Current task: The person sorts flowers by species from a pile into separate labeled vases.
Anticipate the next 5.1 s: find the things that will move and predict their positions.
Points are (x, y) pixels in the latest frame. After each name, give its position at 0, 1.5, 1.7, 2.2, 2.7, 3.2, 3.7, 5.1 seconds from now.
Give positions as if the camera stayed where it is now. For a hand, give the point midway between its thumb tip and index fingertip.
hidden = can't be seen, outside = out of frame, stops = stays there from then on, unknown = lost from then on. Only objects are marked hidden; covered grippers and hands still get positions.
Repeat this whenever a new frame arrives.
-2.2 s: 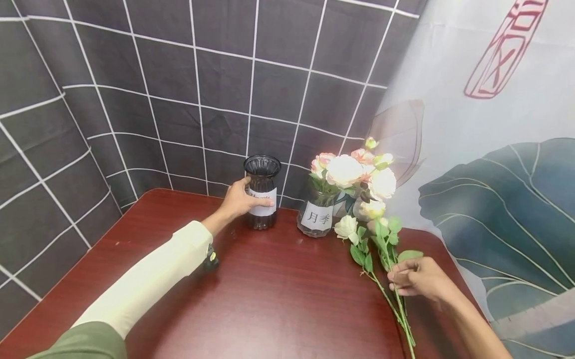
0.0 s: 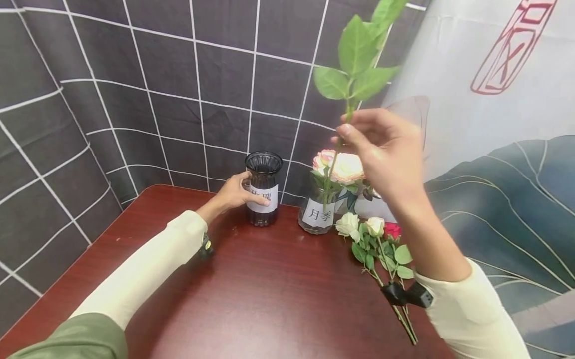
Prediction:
yellow rose: (355, 85) (300, 82) (292, 90) (281, 108) (277, 124) (288, 138) (292, 149) (293, 148)
right hand: (345, 125) (286, 115) (280, 124) (275, 145) (271, 160) (271, 164) (276, 167) (305, 227)

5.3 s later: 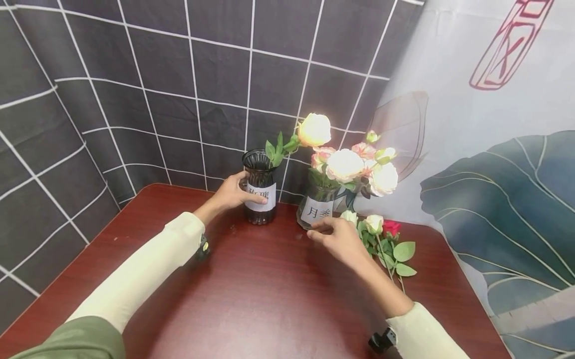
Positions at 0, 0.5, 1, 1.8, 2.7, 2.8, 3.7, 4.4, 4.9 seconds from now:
cream white rose: (349, 218) (349, 218) (349, 218) (365, 261) (364, 258) (365, 254) (396, 206) (432, 158) (430, 135)
right hand: (314, 230) (342, 236) (364, 242) (378, 266) (379, 275) (378, 272) (390, 230) (417, 189) (413, 167)

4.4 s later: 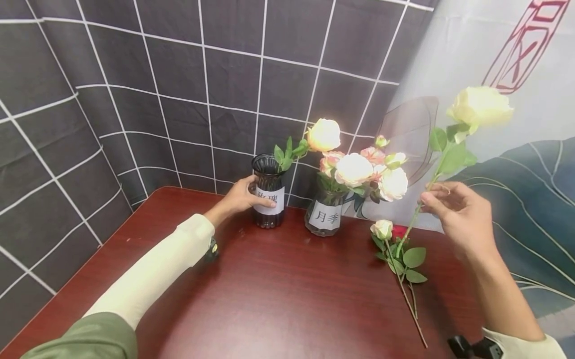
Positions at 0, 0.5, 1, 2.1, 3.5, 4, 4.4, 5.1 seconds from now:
cream white rose: (443, 163) (441, 139) (430, 115) (367, 93) (278, 87) (271, 108) (273, 122) (261, 130)
right hand: (428, 194) (423, 171) (413, 153) (355, 140) (278, 125) (272, 134) (270, 149) (268, 156)

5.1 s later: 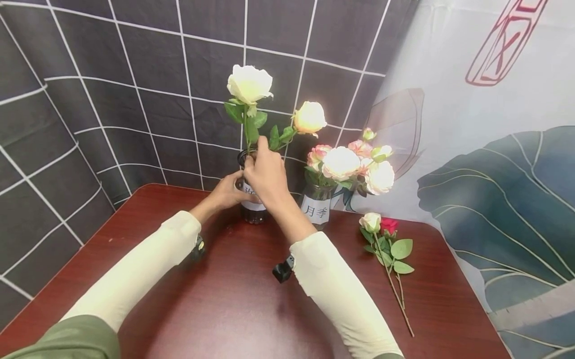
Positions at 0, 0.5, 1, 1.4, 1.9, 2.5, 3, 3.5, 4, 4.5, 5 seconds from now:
cream white rose: (247, 124) (246, 146) stops
right hand: (254, 151) (257, 151) (267, 168) (283, 181) (303, 200) (335, 218) (360, 228) (375, 241) (386, 257) (391, 265) (387, 266)

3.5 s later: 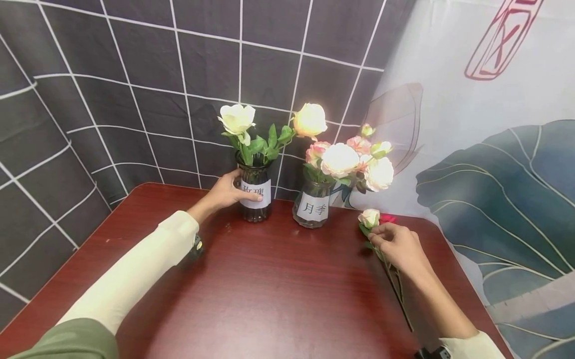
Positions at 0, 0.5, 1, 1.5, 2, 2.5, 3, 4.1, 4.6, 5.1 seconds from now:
pale pink rosebud stem: (381, 256) (383, 256) (384, 256) (383, 257) (386, 247) (389, 228) (410, 211) (430, 167) (435, 148) (453, 122)
right hand: (375, 238) (386, 253) (390, 262) (387, 262) (392, 251) (400, 236) (416, 214) (433, 168) (440, 144) (454, 114)

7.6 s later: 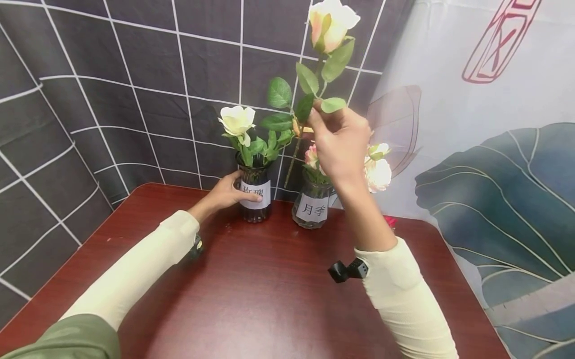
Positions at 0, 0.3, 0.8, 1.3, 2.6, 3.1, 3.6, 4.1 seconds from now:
pale pink rosebud stem: (313, 98) (302, 96) (292, 100) (273, 116) (268, 152) stops
right hand: (312, 106) (300, 102) (289, 103) (273, 128) (269, 159) (270, 164) (274, 175) (285, 183)

